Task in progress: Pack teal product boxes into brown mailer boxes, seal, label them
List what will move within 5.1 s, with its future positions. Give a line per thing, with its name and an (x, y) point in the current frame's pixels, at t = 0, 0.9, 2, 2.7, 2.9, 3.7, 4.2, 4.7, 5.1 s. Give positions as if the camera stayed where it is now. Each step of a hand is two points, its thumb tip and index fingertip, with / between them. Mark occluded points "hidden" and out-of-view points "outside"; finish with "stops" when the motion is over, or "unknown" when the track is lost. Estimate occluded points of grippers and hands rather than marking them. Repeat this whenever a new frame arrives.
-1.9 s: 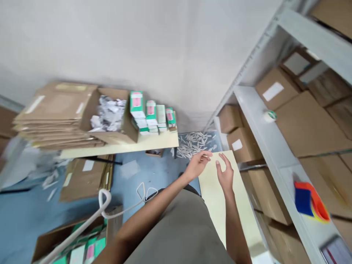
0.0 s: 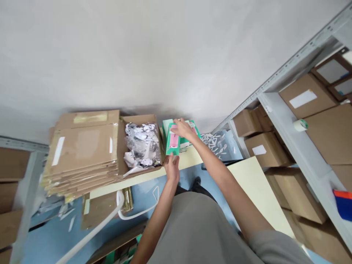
teal product box with pink picture: (174, 139) (326, 218) (341, 231) (341, 233) (340, 233) (344, 241) outside outside (350, 245)
left hand: (173, 153)/(170, 154) (272, 199)/(264, 196) (291, 218)/(281, 203) (292, 219)/(281, 207) (293, 222)/(283, 208) (292, 220)/(287, 214) (300, 229)/(292, 222) (295, 228)/(284, 212) (297, 228)/(283, 215)
right hand: (171, 129)/(175, 123) (307, 207)/(301, 204) (299, 221)/(287, 213) (301, 219)/(302, 210) (299, 218)/(301, 211) (308, 228)/(305, 218) (318, 233)/(305, 216) (307, 222)/(315, 218) (308, 226)/(306, 216)

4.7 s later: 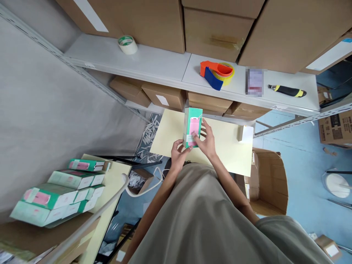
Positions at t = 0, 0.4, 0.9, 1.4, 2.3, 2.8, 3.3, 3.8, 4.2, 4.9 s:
teal product box with pink picture: (193, 128) (196, 130) (193, 128) (193, 129) (190, 130) (192, 133) (186, 134) (187, 137) (188, 136) (184, 134)
left hand: (193, 147)/(184, 142) (190, 148)/(185, 144) (193, 148)/(183, 142) (191, 147)/(188, 142) (191, 149)/(182, 142) (187, 149)/(187, 145) (189, 152)/(179, 145) (185, 154)/(178, 151) (186, 155)/(178, 152) (188, 153)/(178, 150)
right hand: (192, 134)/(201, 118) (199, 133)/(203, 121) (190, 134)/(201, 121) (193, 134)/(197, 122) (192, 134)/(197, 125) (193, 135)/(199, 126) (185, 137)/(197, 124) (190, 139)/(193, 130) (186, 140)/(195, 126) (185, 139)/(195, 125)

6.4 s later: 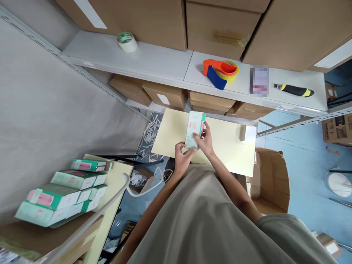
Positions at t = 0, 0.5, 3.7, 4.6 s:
teal product box with pink picture: (195, 130) (191, 131) (167, 121) (170, 122)
left hand: (195, 148)/(184, 146) (193, 149)/(183, 148) (166, 133)/(165, 135) (89, 214)/(108, 218)
right hand: (193, 133)/(204, 121) (191, 134)/(198, 124) (167, 115)/(167, 113) (132, 190)/(138, 186)

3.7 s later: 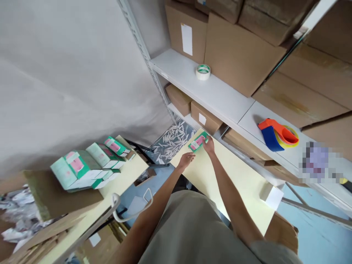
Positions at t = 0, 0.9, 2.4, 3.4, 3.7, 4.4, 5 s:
brown cardboard mailer box: hidden outside outside (167, 170) (230, 183) (224, 179) (229, 190)
left hand: (196, 157)/(193, 157) (109, 209)/(118, 219) outside (141, 178)/(145, 165) (203, 167)/(202, 163) unknown
right hand: (202, 139)/(203, 136) (143, 195)/(147, 192) outside/(24, 260) (224, 228)/(230, 214) (253, 201)/(254, 194) (242, 196)/(239, 192) (240, 201)/(240, 192)

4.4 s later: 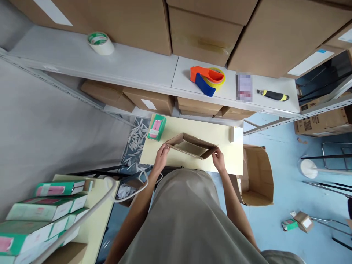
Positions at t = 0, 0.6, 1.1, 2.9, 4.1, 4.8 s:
brown cardboard mailer box: (191, 146) (194, 151) (195, 154) (192, 151) stops
orange and blue tape dispenser: (207, 81) (207, 81) (207, 81) (207, 81) (205, 78) (197, 137)
right hand: (211, 150)/(210, 148) (210, 154)/(210, 148) (205, 153)/(211, 141) (206, 145)/(202, 150) (204, 88)/(210, 77) (191, 148)/(194, 143)

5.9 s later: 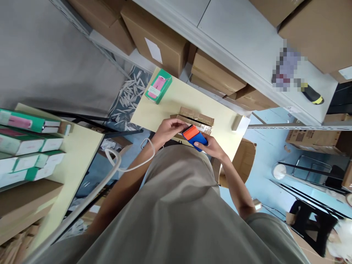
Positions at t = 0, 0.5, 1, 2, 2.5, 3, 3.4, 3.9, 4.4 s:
orange and blue tape dispenser: (195, 136) (207, 128) (200, 122) (205, 128) (228, 137) (220, 137) (234, 114) (252, 37) (255, 43)
left hand: (191, 125)/(187, 126) (176, 112)/(174, 115) (175, 110)/(173, 114) (184, 112)/(186, 113) (184, 113)/(186, 113) (184, 113)/(185, 113) (206, 104)/(209, 105) (245, 70)/(260, 56) (178, 119)/(176, 111)
right hand: (194, 142)/(195, 139) (206, 132)/(210, 135) (195, 125)/(205, 129) (199, 132)/(209, 136) (221, 141)/(231, 143) (214, 138)/(216, 138) (234, 119)/(237, 121) (251, 45)/(256, 40) (214, 117)/(224, 111)

